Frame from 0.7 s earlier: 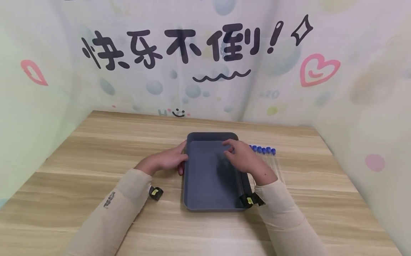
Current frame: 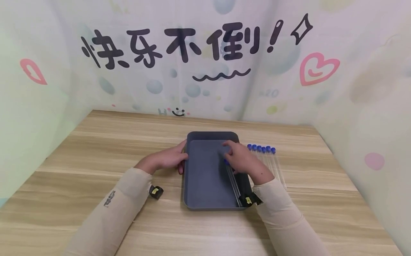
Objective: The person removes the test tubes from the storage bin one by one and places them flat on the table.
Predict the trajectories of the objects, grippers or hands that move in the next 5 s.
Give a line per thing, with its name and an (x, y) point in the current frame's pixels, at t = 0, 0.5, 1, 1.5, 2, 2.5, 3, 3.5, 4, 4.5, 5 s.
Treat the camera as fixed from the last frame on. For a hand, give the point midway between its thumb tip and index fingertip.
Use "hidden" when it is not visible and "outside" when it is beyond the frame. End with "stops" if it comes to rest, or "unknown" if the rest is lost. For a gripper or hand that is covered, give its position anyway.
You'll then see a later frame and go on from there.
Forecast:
clear test tube with blue cap: (233, 183) (230, 183) (230, 183) (230, 183) (231, 182) (231, 182) (230, 179) (230, 172) (238, 167) (257, 167) (272, 167)
right hand: (222, 149) (218, 159) (219, 166) (219, 167) (219, 167) (219, 165) (218, 158) (220, 148) (231, 143) (251, 145) (267, 147)

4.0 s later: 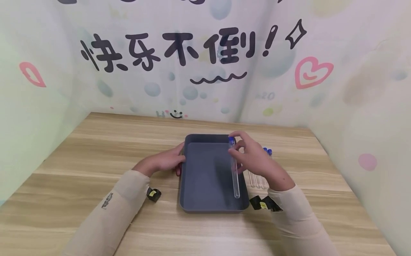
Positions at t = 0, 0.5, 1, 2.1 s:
clear test tube with blue cap: (234, 168) (253, 168) (268, 168) (282, 171)
right hand: (227, 144) (247, 146) (263, 148) (276, 152)

